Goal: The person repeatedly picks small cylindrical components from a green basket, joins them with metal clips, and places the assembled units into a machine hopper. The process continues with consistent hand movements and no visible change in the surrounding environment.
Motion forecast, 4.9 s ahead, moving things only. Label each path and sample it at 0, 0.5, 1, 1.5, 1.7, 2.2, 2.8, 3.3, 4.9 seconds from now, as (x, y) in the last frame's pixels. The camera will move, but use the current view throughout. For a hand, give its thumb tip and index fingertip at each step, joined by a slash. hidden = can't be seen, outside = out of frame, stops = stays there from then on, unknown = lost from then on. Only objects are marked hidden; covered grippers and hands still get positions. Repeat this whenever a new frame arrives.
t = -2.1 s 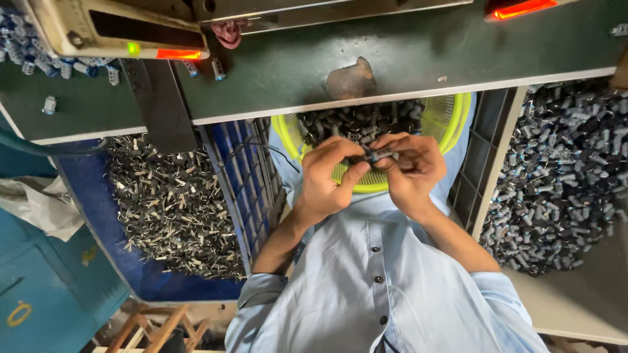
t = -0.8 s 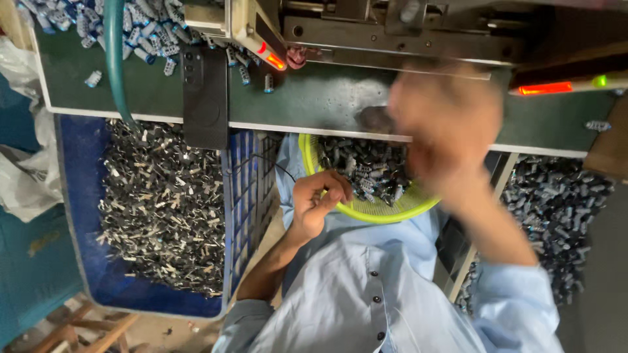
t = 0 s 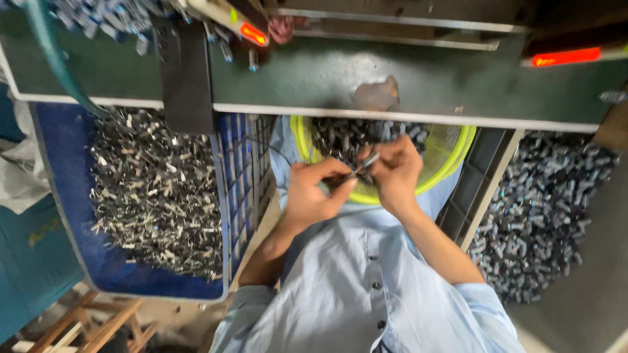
left hand: (348, 187)/(345, 180) (341, 183)/(337, 177) (397, 164)/(388, 158) (392, 179)/(394, 168) (393, 181)/(390, 173) (394, 184)/(391, 175) (352, 184)/(340, 190) (370, 196)/(366, 188) (295, 174)/(299, 174)

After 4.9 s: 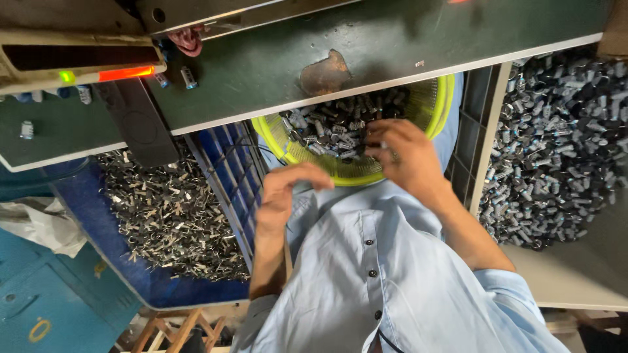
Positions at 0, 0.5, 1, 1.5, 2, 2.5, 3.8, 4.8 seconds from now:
grey cylindrical component with blue tip: hidden hidden hidden (351, 159) (371, 150) (371, 152) hidden hidden
left hand: (279, 158)/(279, 157) (321, 170)/(327, 166) (372, 157)/(364, 140) (355, 159)/(345, 138) (357, 159)/(350, 151) (354, 158)/(353, 157) (314, 162)/(307, 128) (325, 172)/(314, 151)
right hand: (378, 149)/(374, 136) (392, 120)/(390, 110) (375, 147)/(387, 142) (377, 153)/(366, 142) (370, 152)/(389, 141) (377, 149)/(390, 142) (373, 145)/(381, 132) (366, 141)/(382, 134)

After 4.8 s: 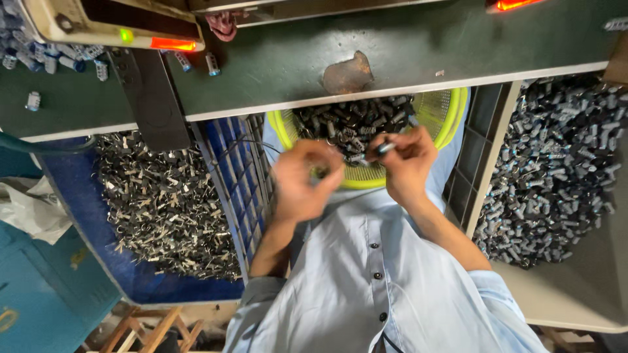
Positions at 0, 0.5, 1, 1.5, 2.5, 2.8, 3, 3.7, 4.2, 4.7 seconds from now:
grey cylindrical component with blue tip: hidden hidden hidden (391, 150) (391, 119) (393, 9) outside hidden hidden hidden
left hand: (339, 172)/(331, 150) (354, 164)/(349, 149) (419, 123)/(415, 105) (384, 154)/(398, 142) (345, 158)/(351, 154) (333, 143)/(335, 134) (321, 155)/(333, 157) (347, 145)/(341, 136) (314, 169)/(319, 173) (334, 156)/(338, 150)

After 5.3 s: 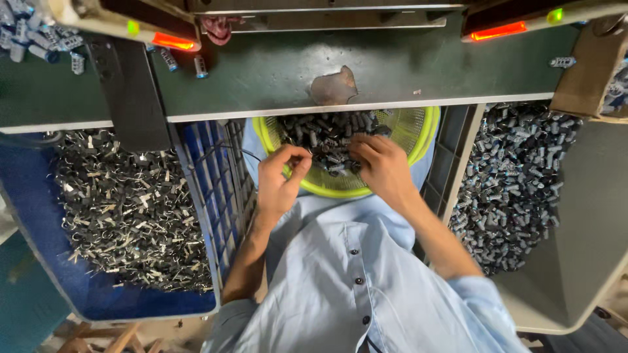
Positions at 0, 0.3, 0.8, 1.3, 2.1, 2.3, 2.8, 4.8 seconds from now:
grey cylindrical component with blue tip: hidden hidden (355, 152) (373, 153) (389, 5) outside hidden hidden
left hand: (311, 159)/(308, 154) (344, 147)/(345, 140) (347, 159)/(344, 153) (354, 172)/(353, 166) (314, 157)/(324, 166) (307, 157)/(315, 165) (310, 154)/(320, 163) (379, 161)/(378, 157)
right hand: (354, 154)/(351, 147) (352, 152)/(355, 139) (368, 149)/(364, 144) (374, 147)/(385, 145) (395, 13)/(397, 6) outside unknown

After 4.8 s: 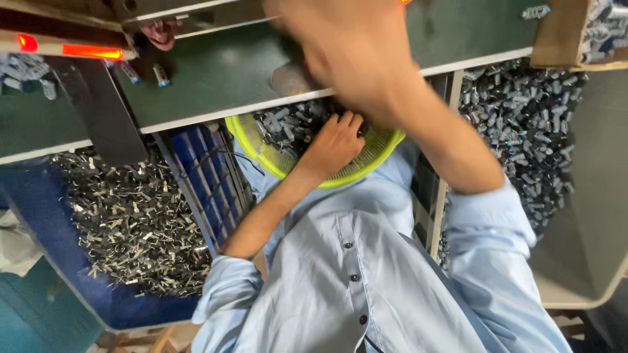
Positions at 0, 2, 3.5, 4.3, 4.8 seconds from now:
left hand: (360, 143)/(358, 139) (295, 150)/(301, 159) (316, 160)/(312, 145) (330, 130)/(332, 122) (296, 119)/(297, 113)

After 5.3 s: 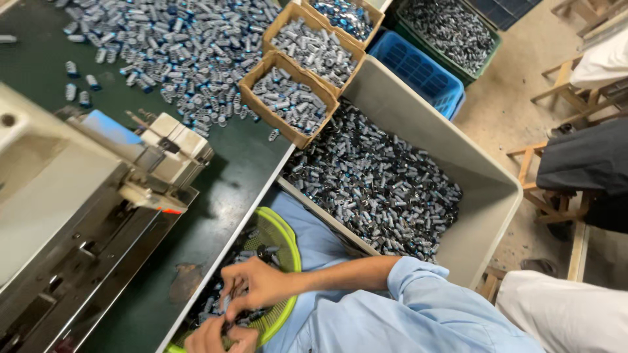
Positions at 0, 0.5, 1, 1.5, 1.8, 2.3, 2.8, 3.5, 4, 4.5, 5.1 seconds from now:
grey cylindrical component with blue tip: hidden hidden hidden hidden hidden hidden hidden hidden (255, 290) (248, 288) (220, 266)
left hand: (228, 324)/(218, 317) (224, 300)/(220, 293) (223, 301)/(218, 297) (215, 316)/(203, 314) (229, 337)/(228, 328) outside (248, 332)/(241, 324) (272, 277)/(259, 270) (253, 301)/(245, 297) (248, 318)/(233, 309) outside
right hand: (228, 312)/(230, 297) (77, 280)/(38, 280) (144, 325)/(105, 323) (225, 312)/(225, 313) (230, 323)/(228, 304) (112, 242)/(106, 247) unknown

